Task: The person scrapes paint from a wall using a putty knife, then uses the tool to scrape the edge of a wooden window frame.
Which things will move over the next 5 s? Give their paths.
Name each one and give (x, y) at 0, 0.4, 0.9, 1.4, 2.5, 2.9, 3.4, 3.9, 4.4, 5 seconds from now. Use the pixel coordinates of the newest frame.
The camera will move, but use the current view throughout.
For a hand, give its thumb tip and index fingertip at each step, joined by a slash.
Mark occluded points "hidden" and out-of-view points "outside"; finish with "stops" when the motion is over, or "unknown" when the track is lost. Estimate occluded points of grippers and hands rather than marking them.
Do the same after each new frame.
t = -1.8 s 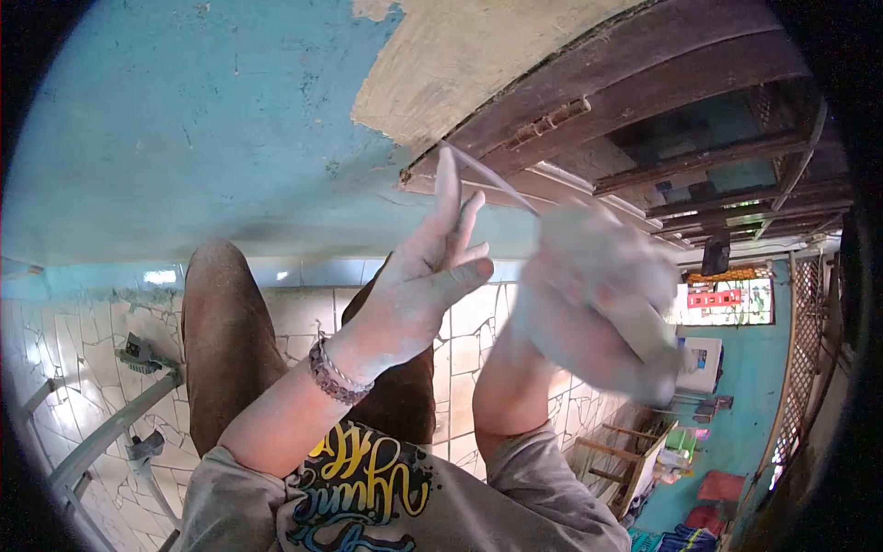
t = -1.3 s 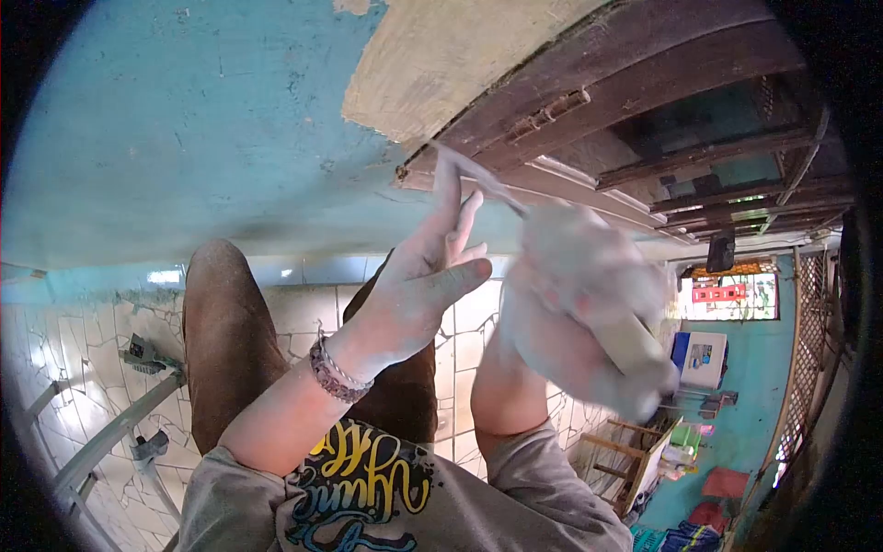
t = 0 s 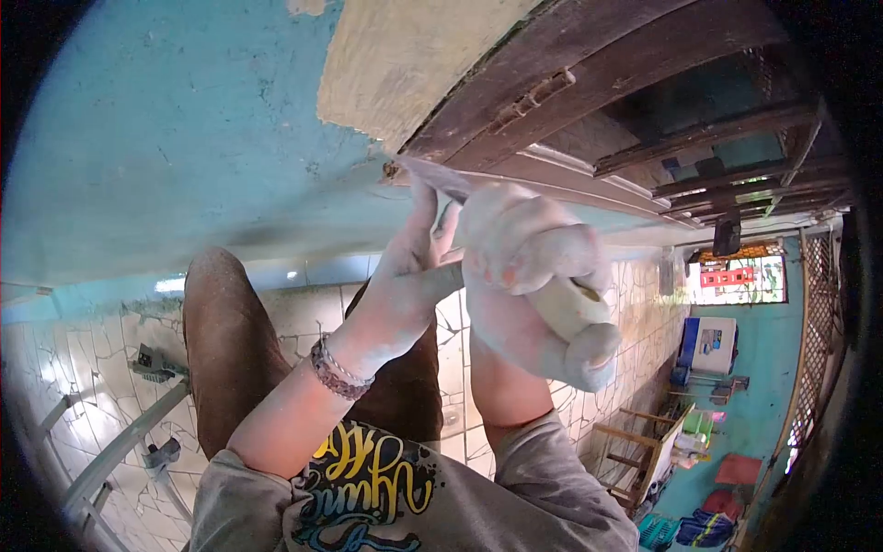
putty knife with a pale handle: (483, 210) (486, 219) (467, 222) (447, 221) (469, 217) (462, 211) (470, 201) (464, 203) (489, 215) (480, 210)
left hand: (487, 277)/(432, 166) (476, 282)/(423, 169) (468, 281)/(427, 170) (459, 282)/(429, 175) (469, 291)/(419, 167) (465, 284)/(409, 170) (480, 281)/(415, 160) (469, 280)/(404, 158) (459, 275)/(398, 159) (470, 276)/(410, 163)
right hand: (628, 378)/(525, 291) (610, 409)/(509, 304) (566, 401)/(475, 291) (479, 366)/(454, 314) (631, 350)/(528, 309) (599, 334)/(512, 291) (595, 333)/(520, 297) (600, 330)/(519, 282) (627, 364)/(535, 321) (649, 319)/(551, 288)

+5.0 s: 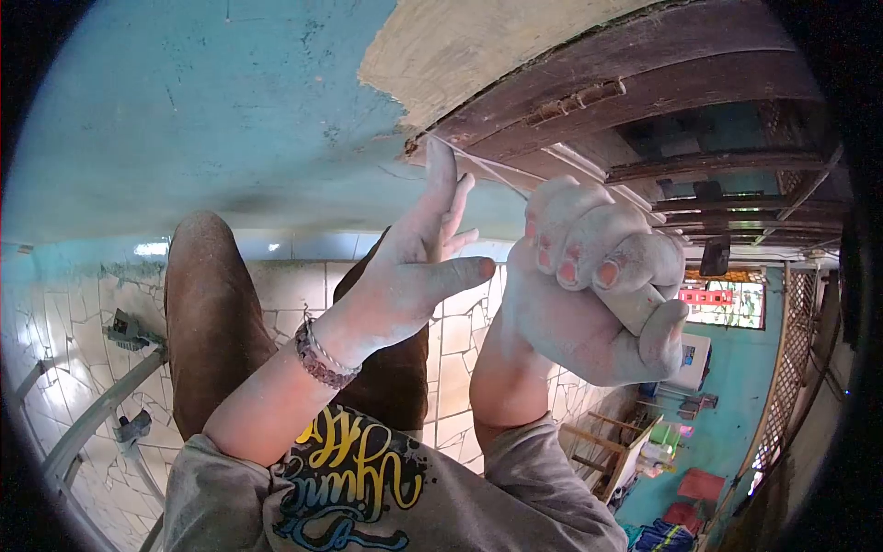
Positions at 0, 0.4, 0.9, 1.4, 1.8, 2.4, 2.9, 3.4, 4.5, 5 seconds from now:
putty knife with a pale handle: (530, 201) (530, 201) (529, 204) (517, 208) (481, 197) (491, 205) (500, 203) (530, 202) (458, 220) (381, 274)
left hand: (501, 268)/(440, 142) (498, 263)/(437, 143) (499, 265)/(440, 143) (502, 279)/(446, 149) (488, 265)/(427, 160) (483, 273)/(421, 160) (493, 274)/(428, 152) (509, 282)/(453, 141) (453, 280)/(413, 173) (384, 255)/(367, 222)
right hand: (688, 330)/(618, 292) (667, 311)/(610, 272) (665, 329)/(598, 302) (651, 319)/(580, 283) (597, 264)/(533, 240) (644, 344)/(588, 308) (649, 313)/(571, 277) (676, 336)/(588, 291) (559, 271)/(507, 266) (412, 319)/(415, 312)

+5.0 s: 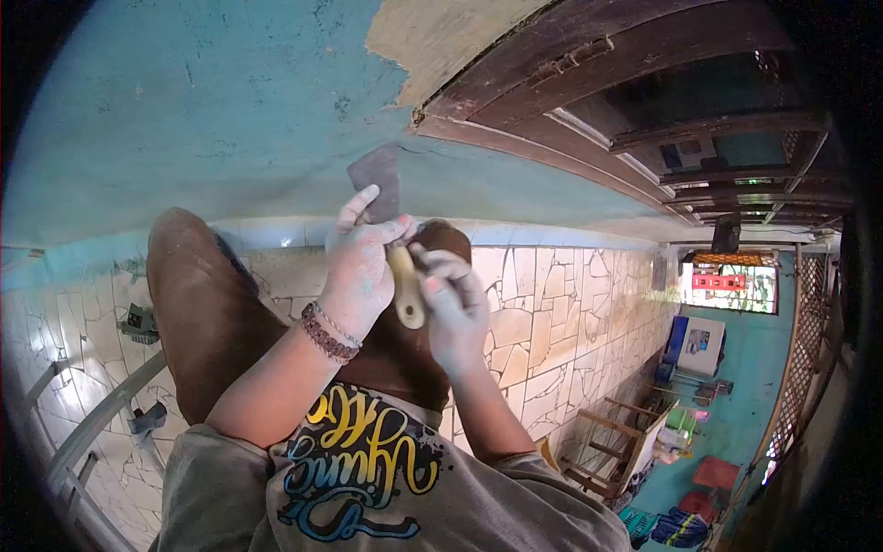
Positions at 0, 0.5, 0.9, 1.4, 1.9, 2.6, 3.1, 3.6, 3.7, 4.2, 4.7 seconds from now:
putty knife with a pale handle: (393, 237) (423, 226) (449, 196) (444, 196) (439, 195) (461, 188) (477, 183) (476, 185) (463, 192) (436, 187) (441, 189)
left hand: (396, 219)/(379, 190) (395, 171)/(407, 185) (409, 136)/(428, 155) (399, 135)/(418, 152) (400, 132)/(417, 147) (414, 115)/(435, 136) (418, 110)/(445, 123) (425, 107)/(449, 121) (413, 113)/(440, 126) (387, 111)/(416, 141) (393, 125)/(421, 148)
right hand: (426, 280)/(429, 274) (431, 268)/(433, 238) (457, 234)/(463, 202) (451, 229)/(456, 198) (450, 230)/(455, 198) (468, 227)/(474, 191) (484, 220)/(489, 186) (485, 223)/(490, 189) (472, 227)/(477, 194) (450, 222)/(452, 192) (453, 224)/(457, 196)

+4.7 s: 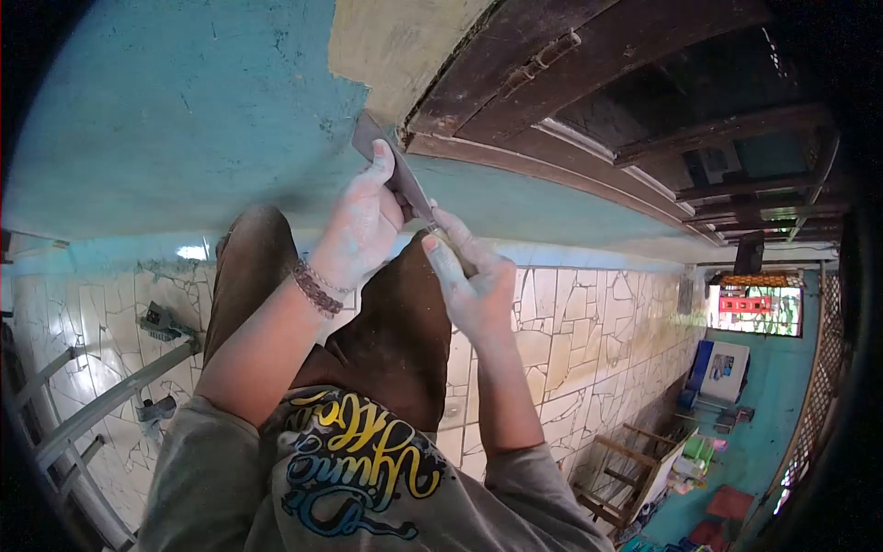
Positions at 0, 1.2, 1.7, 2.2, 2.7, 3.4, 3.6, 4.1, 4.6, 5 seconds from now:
putty knife with a pale handle: (421, 207) (432, 219) (420, 218) (406, 216) (409, 213) (412, 223) (390, 220) (409, 229) (280, 267) (240, 255)
left hand: (373, 144)/(402, 166) (395, 153)/(417, 173) (380, 161)/(404, 184) (372, 157)/(397, 181) (374, 155)/(399, 177) (374, 166)/(399, 191) (354, 168)/(376, 191) (378, 170)/(397, 194) (248, 288)/(270, 273) (240, 298)/(252, 274)
right hand: (431, 242)/(438, 214) (439, 244)/(445, 219) (430, 244)/(436, 219) (421, 240)/(429, 215) (417, 238)/(425, 215) (418, 244)/(425, 220) (404, 244)/(412, 219) (412, 254)/(419, 234) (275, 276)/(281, 269) (242, 258)/(256, 262)

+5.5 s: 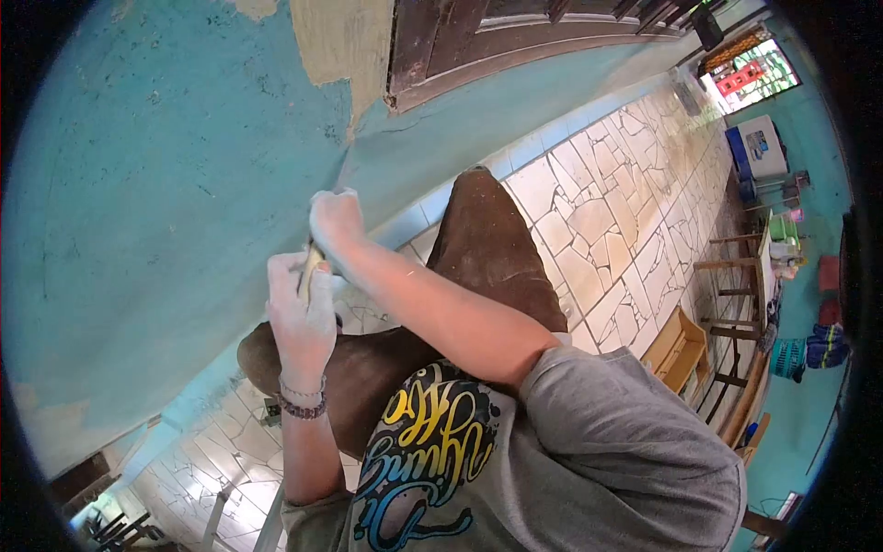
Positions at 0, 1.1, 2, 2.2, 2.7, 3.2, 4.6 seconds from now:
putty knife with a pale handle: (326, 224) (334, 216) (364, 198) (400, 237) (433, 250) (432, 198) (432, 228)
left hand: (319, 265)/(310, 258) (324, 262)/(321, 266) (350, 245)/(344, 249) (363, 225)/(347, 210) (362, 206)/(368, 159) (393, 170)/(414, 183) (388, 192)/(398, 206)
right hand: (319, 195)/(337, 192) (331, 190)/(360, 162) (364, 177)/(363, 173) (385, 220)/(384, 225) (418, 236)/(417, 240) (418, 146)/(410, 177) (403, 205)/(406, 217)

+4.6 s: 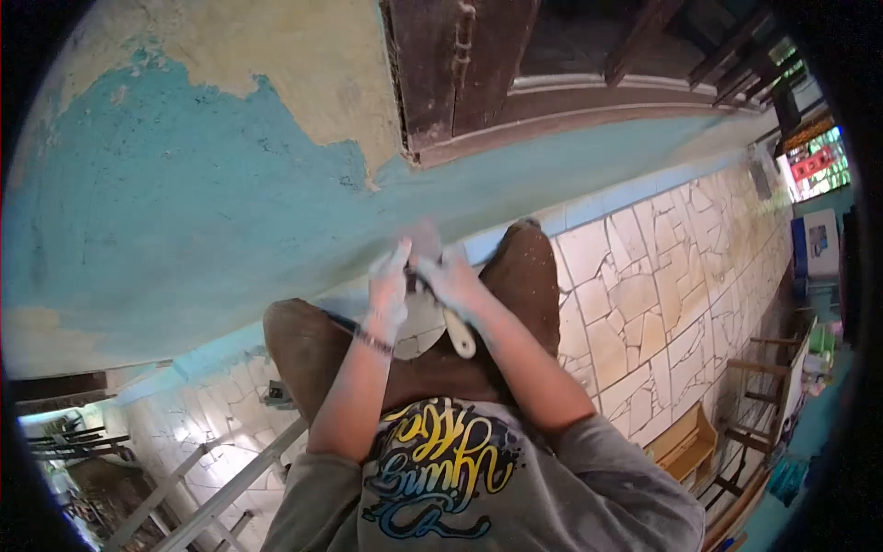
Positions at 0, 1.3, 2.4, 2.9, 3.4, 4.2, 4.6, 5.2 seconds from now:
putty knife with a pale handle: (439, 287) (465, 169) (439, 177) (443, 183) (438, 178) (427, 184) (415, 172) (455, 174)
left hand: (406, 242)/(414, 257) (471, 175)/(391, 133) (469, 201)/(373, 147) (473, 202)/(382, 148) (470, 198)/(381, 149) (428, 205)/(369, 163) (417, 184)/(358, 148) (441, 201)/(373, 147)
right hand: (414, 259)/(416, 271) (510, 202)/(488, 169) (488, 203)/(462, 168) (487, 207)/(458, 168) (470, 205)/(441, 166) (458, 210)/(436, 181) (460, 198)/(431, 166) (489, 204)/(467, 168)

